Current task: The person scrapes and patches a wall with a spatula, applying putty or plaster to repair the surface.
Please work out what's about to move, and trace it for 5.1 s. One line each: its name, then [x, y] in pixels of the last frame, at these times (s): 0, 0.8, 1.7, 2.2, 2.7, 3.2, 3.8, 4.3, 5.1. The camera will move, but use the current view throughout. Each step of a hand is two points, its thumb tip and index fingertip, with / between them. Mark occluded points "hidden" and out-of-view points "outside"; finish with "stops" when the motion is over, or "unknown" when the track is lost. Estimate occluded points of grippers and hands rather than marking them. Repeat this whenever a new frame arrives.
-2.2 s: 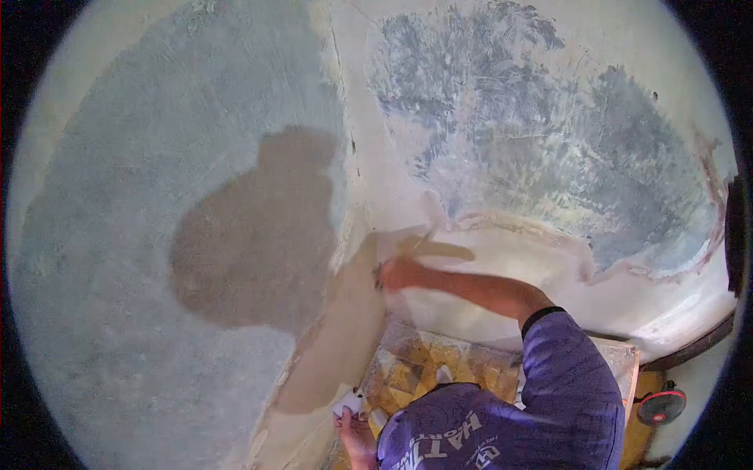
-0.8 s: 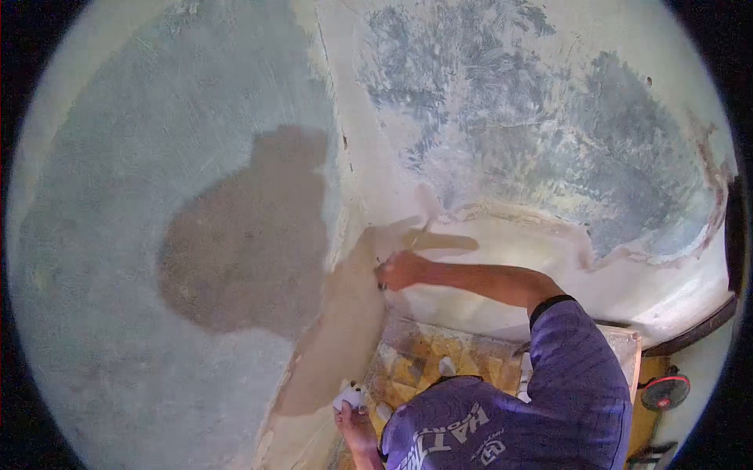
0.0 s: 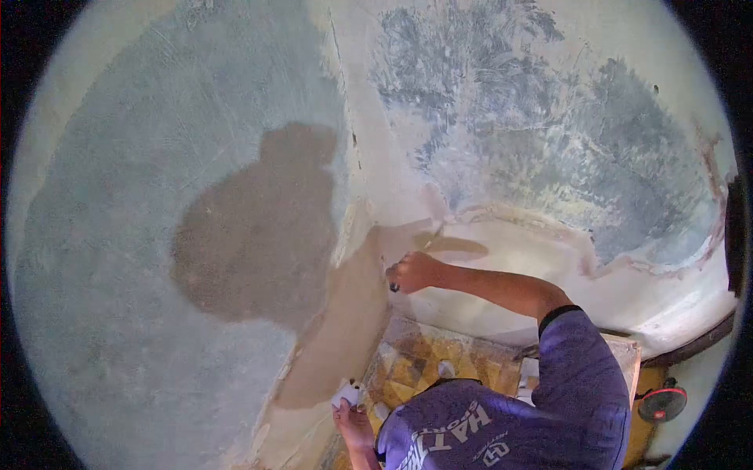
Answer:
metal putty knife: [420, 251] [409, 254] [445, 312] [431, 285] [437, 230] [405, 276] [415, 255] [420, 253] [421, 236]
pale gray plastic spreader: [348, 395] [342, 400] [377, 383] [371, 382] [356, 388] [345, 387] [346, 391] stops
left hand: [343, 401]/[339, 396] [337, 408]/[335, 401] [374, 388]/[369, 384] [371, 385]/[363, 383] [355, 392]/[351, 390] [343, 393]/[337, 390] stops
right hand: [404, 272]/[403, 266] [392, 280]/[392, 274] [438, 324]/[437, 311] [413, 308]/[409, 297] [405, 260]/[407, 259] [393, 284]/[393, 279] [400, 272]/[399, 268] [407, 271]/[404, 267] [404, 259]/[403, 251]

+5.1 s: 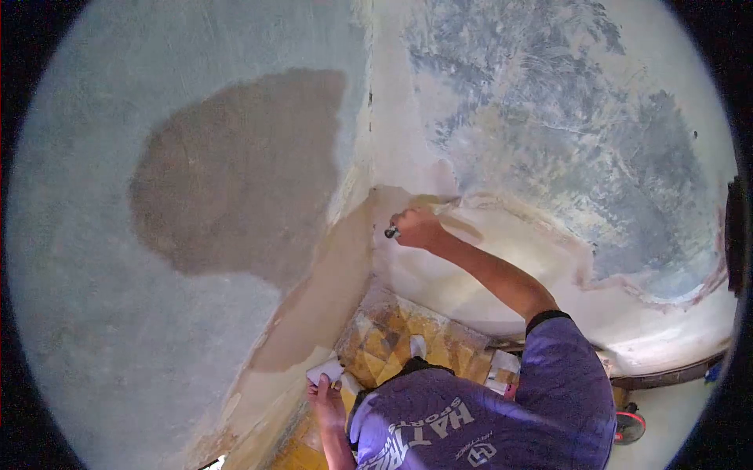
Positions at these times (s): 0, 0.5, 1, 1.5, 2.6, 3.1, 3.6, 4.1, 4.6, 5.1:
metal putty knife: [424, 214] [417, 256] [449, 208] [455, 221] [436, 297] [451, 337] [477, 283] [465, 234] [482, 224] [479, 227]
pale gray plastic spreader: [326, 372] [311, 364] [337, 356] [351, 352] [342, 353] [335, 349] [350, 356] [317, 365] [308, 352] [329, 354]
left hand: [324, 376]/[317, 370] [309, 370]/[303, 365] [336, 363]/[329, 358] [352, 359]/[342, 355] [340, 355]/[334, 350] [334, 345]/[336, 349] [348, 359]/[344, 359] [315, 366]/[312, 367] [306, 353]/[303, 352] [329, 356]/[324, 354]
right hand: [401, 235]/[401, 227] [403, 258]/[406, 251] [415, 223]/[412, 215] [417, 244]/[412, 232] [425, 302]/[434, 295] [443, 342]/[455, 334] [477, 301]/[483, 291] [470, 246]/[474, 241] [481, 245]/[487, 235] [482, 241]/[488, 229]

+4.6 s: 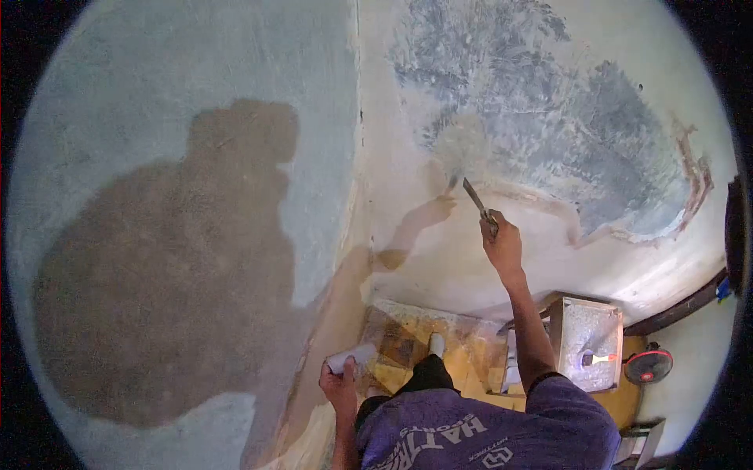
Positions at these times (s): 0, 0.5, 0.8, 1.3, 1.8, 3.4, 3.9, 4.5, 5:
metal putty knife: [480, 206] [476, 210] [475, 203] [461, 204] [456, 218] [431, 202] [436, 205] [442, 208] [448, 221]
pale gray plastic spreader: [352, 358] [373, 355] [381, 349] [375, 333] [390, 329] [231, 358] [223, 370] [217, 380] [227, 373]
left hand: [351, 359]/[347, 360] [374, 357]/[368, 357] [381, 350]/[374, 350] [374, 336]/[369, 337] [390, 331]/[386, 332] [255, 385]/[233, 386] unknown
right hand: [483, 223]/[486, 214] [481, 221]/[484, 210] [476, 215]/[478, 206] [472, 217]/[475, 207] [459, 232]/[461, 233] [432, 216]/[429, 223] unknown

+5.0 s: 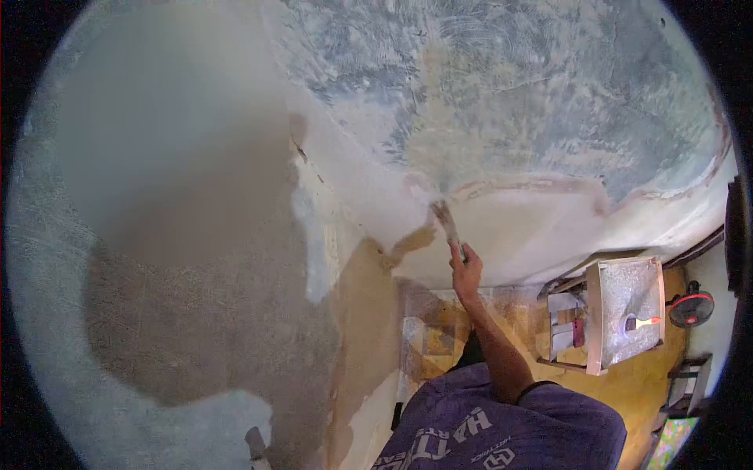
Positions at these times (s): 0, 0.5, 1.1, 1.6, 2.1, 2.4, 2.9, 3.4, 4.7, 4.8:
metal putty knife: [451, 231] [447, 221] [442, 216] [439, 216] [431, 207] [438, 213] [432, 208] [432, 209] [414, 203] [422, 214]
left hand: [280, 466]/[273, 466] [277, 464]/[270, 464] [273, 458]/[267, 460] [269, 457]/[264, 459] [268, 457]/[262, 458] [273, 460]/[265, 462] [272, 460]/[265, 462] [271, 456]/[265, 458] [259, 440]/[252, 441] [258, 438]/[251, 439]
right hand: [453, 243]/[454, 250] [453, 238]/[453, 251] [447, 233]/[451, 246] [442, 235]/[441, 247] [438, 228]/[442, 239] [445, 231]/[447, 244] [438, 229]/[441, 241] [438, 227]/[444, 239] [417, 225]/[425, 229] [425, 235]/[432, 241]

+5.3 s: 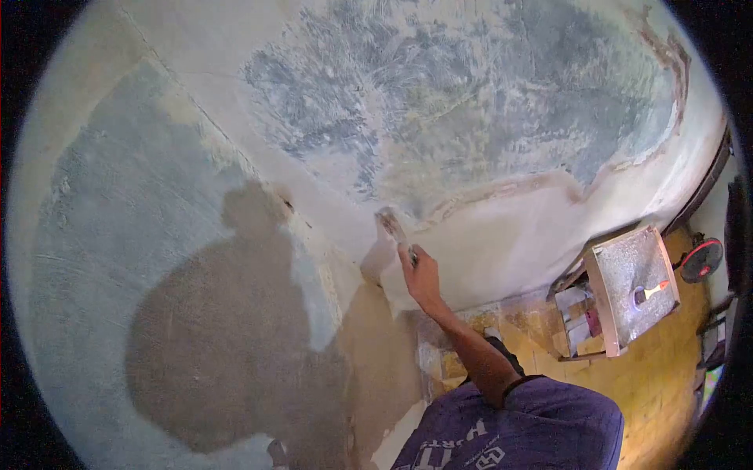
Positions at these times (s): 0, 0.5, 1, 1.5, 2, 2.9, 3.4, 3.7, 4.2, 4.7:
metal putty knife: [398, 235] [389, 224] [482, 327] [477, 297] [406, 242] [425, 238] [435, 233] [439, 234] [441, 243] [418, 249]
pale gray plastic spreader: hidden hidden hidden outside outside outside outside [447, 462] outside [454, 465]
left hand: [281, 457]/[274, 459] [283, 461]/[277, 463] outside outside outside outside outside outside outside outside
right hand: [403, 249]/[410, 259] [393, 242]/[402, 251] [488, 339]/[493, 326] [463, 294]/[471, 289] [385, 257]/[387, 251] [403, 261]/[398, 252] [405, 248]/[423, 248] [418, 262]/[432, 253] [420, 273]/[416, 270] [400, 278]/[406, 273]

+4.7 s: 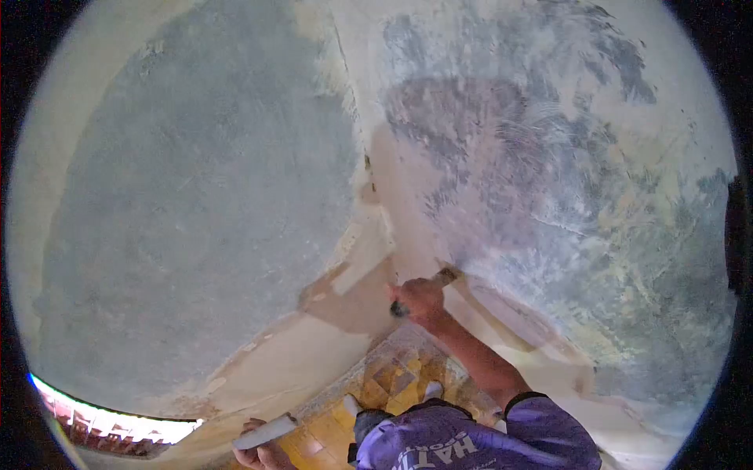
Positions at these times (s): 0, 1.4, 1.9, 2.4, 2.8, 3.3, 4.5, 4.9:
metal putty knife: [426, 291] [415, 294] [471, 287] [436, 300] [487, 305] [462, 331] [514, 331] [491, 323]
pale gray plastic spreader: [265, 432] [268, 380] [283, 373] [293, 363] [288, 367] [312, 357] [317, 364] [325, 369]
left hand: [249, 432]/[243, 422] [256, 382]/[258, 372] [266, 371]/[269, 357] [281, 367]/[279, 353] [274, 369]/[276, 354] [296, 358]/[301, 348] [304, 365]/[304, 354] [310, 372]/[311, 355]
right hand: [390, 295]/[398, 297] [388, 304]/[390, 300] [426, 289]/[425, 283] [397, 309]/[400, 306] [443, 300]/[445, 294] [429, 338]/[436, 334] [473, 334]/[478, 326] [451, 328]/[455, 324]

